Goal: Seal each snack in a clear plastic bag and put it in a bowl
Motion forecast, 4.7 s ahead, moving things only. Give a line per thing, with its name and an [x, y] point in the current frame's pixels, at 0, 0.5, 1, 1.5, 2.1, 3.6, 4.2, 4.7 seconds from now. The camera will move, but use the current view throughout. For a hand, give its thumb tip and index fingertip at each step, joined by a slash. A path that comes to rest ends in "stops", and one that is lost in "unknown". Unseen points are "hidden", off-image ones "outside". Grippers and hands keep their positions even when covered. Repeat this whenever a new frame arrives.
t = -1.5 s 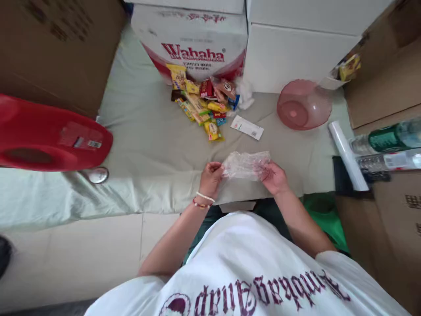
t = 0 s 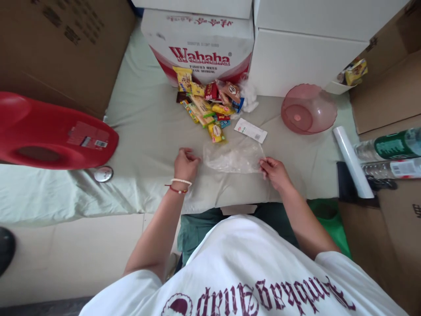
clear plastic wrap: [232, 158] [233, 161] [233, 172] [235, 176] [234, 178] [228, 179] [228, 181] [230, 176]
brown snack packet: [231, 90] [231, 90] [231, 90] [231, 90] [231, 90] [242, 168] [228, 173] [230, 174]
left hand: [202, 156]/[195, 152] [221, 177]/[225, 175] [214, 189]/[222, 190] [216, 178]/[210, 162] [211, 173]/[207, 157] [218, 180]/[211, 161] [213, 179]/[206, 160] [208, 209]/[214, 198]
right hand: [258, 161]/[259, 165] [258, 163]/[256, 167] [257, 165]/[253, 167] [260, 170]/[256, 170] [264, 149]/[263, 147] [247, 173]/[238, 162] [239, 179]/[229, 167] [262, 194]/[257, 195]

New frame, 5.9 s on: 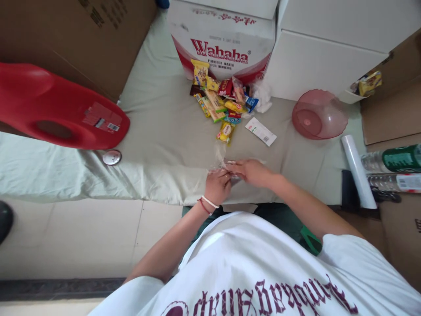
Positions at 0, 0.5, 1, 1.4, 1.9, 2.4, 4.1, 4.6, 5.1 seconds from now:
clear plastic wrap: [230, 170] [230, 168] [241, 166] [236, 164] [225, 159] [233, 156] hidden [307, 119] [307, 119]
brown snack packet: [232, 172] [233, 169] [236, 168] [230, 163] [225, 159] [233, 156] hidden [307, 119] [307, 119]
clear plastic wrap: hidden hidden hidden hidden hidden hidden [279, 81] [259, 160] [251, 175]
left hand: [229, 180]/[236, 177] [199, 154]/[201, 157] [240, 166]/[241, 166] [236, 177]/[240, 165] [218, 196]/[220, 183] [209, 177]/[210, 172] [202, 183]/[208, 177] [241, 169]/[241, 171] [254, 186]/[245, 165]
right hand: [235, 171]/[225, 170] [237, 177]/[222, 175] [241, 189]/[232, 181] [250, 167]/[247, 164] [206, 168]/[211, 161] [236, 167]/[232, 163] [292, 77]/[289, 80] [266, 169]/[264, 171] [258, 177]/[258, 168]

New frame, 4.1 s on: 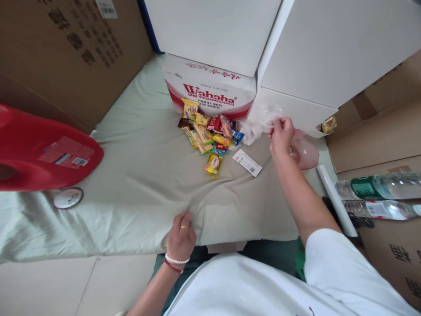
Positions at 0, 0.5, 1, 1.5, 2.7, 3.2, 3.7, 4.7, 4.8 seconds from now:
clear plastic wrap: [262, 121] [249, 195] [241, 212] [236, 205] [236, 193] [224, 199] [224, 199] [248, 209] [250, 208]
left hand: [186, 223]/[193, 215] [231, 207]/[231, 207] [246, 225]/[234, 199] [209, 203]/[204, 203] [219, 196]/[213, 199] [208, 202]/[204, 204] [201, 206]/[197, 204] [242, 207]/[241, 204] [247, 211]/[242, 205]
right hand: [272, 119]/[269, 121] [256, 204]/[255, 207] [249, 213]/[248, 202] [262, 200]/[263, 200] [267, 191]/[263, 197] [235, 203]/[237, 201] [243, 201]/[242, 198] [255, 199]/[257, 202] [255, 199]/[256, 202]

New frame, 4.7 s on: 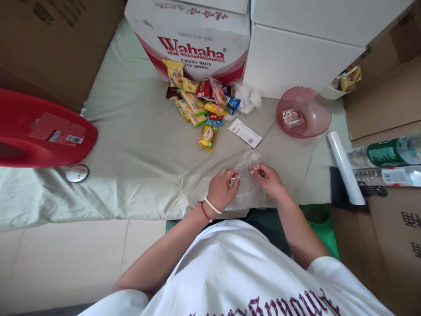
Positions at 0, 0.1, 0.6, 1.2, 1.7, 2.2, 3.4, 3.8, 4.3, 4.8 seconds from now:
clear plastic wrap: [244, 180] [246, 179] [229, 178] [214, 174] [220, 178] [229, 177] [227, 181] [228, 180] [226, 180] [231, 181]
red and white snack packet: [205, 90] [205, 90] [205, 90] [205, 90] [205, 90] [205, 90] [205, 90] [205, 90] [204, 87] [236, 130]
pink-orange snack in clear wrapper: [218, 92] [218, 92] [218, 92] [218, 92] [218, 92] [218, 92] [218, 91] [221, 89] [223, 95] [226, 101]
left hand: [238, 178]/[238, 175] [244, 182]/[239, 176] [218, 172]/[213, 168] [174, 166]/[171, 166] [184, 184]/[175, 174] [207, 177]/[198, 179] [208, 182]/[208, 165] [208, 182]/[208, 165] [207, 182]/[208, 165] [213, 185]/[212, 167]
right hand: [251, 169]/[254, 173] [251, 169]/[253, 173] [250, 163]/[254, 166] [246, 157]/[248, 161] [253, 161]/[254, 165] [253, 164]/[255, 169] [212, 103]/[212, 94] [209, 69]/[214, 67] [211, 92]/[211, 89] [243, 134]/[246, 133]

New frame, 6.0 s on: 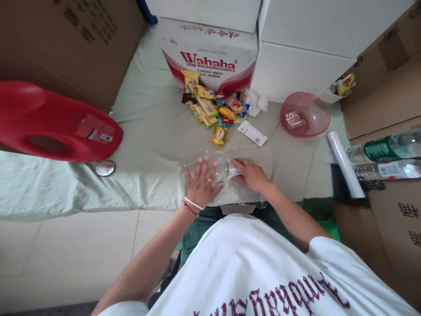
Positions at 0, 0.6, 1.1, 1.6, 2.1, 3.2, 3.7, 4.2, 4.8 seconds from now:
clear plastic wrap: [236, 182] [236, 174] [240, 176] [235, 175] [235, 177] [235, 169] [236, 168] [229, 168] [241, 172]
red and white snack packet: [235, 170] [253, 156] [261, 193] [241, 173] [230, 174] [233, 171] [235, 168] [232, 168] [238, 169]
left hand: [222, 183]/[219, 165] [224, 186]/[219, 165] [227, 192]/[219, 165] [228, 193]/[219, 164] [227, 193]/[218, 163] [197, 167]/[188, 162] [230, 178]/[236, 168] [199, 164]/[201, 159] [232, 163]/[232, 166]
right hand: [236, 175]/[228, 162] [252, 163]/[251, 148] [267, 197]/[257, 189] [245, 177]/[240, 170] [234, 177]/[226, 165] [252, 153]/[245, 140] [231, 144]/[234, 155] [237, 182]/[224, 175] [236, 185]/[228, 182]

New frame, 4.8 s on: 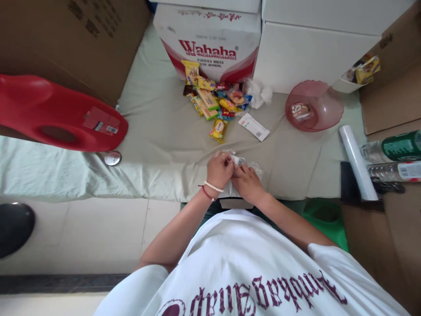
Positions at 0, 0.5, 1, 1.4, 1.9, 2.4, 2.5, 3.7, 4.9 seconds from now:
clear plastic wrap: [240, 168] [236, 167] [222, 160] [225, 159] [271, 140] [312, 123] stops
red and white snack packet: [237, 164] [233, 165] [222, 160] [225, 159] [272, 140] [312, 123] stops
clear plastic wrap: hidden hidden hidden hidden hidden hidden hidden [261, 197] [244, 206]
left hand: [230, 158]/[230, 161] [230, 179]/[236, 164] [230, 188]/[235, 179] [202, 181]/[205, 178] [204, 179]/[206, 174] [204, 178]/[205, 174] [204, 179]/[206, 174] [250, 202]/[253, 203] [235, 199]/[240, 197]
right hand: [234, 180]/[227, 177] [253, 173]/[254, 171] [216, 154]/[221, 150] [221, 167]/[223, 154] unknown

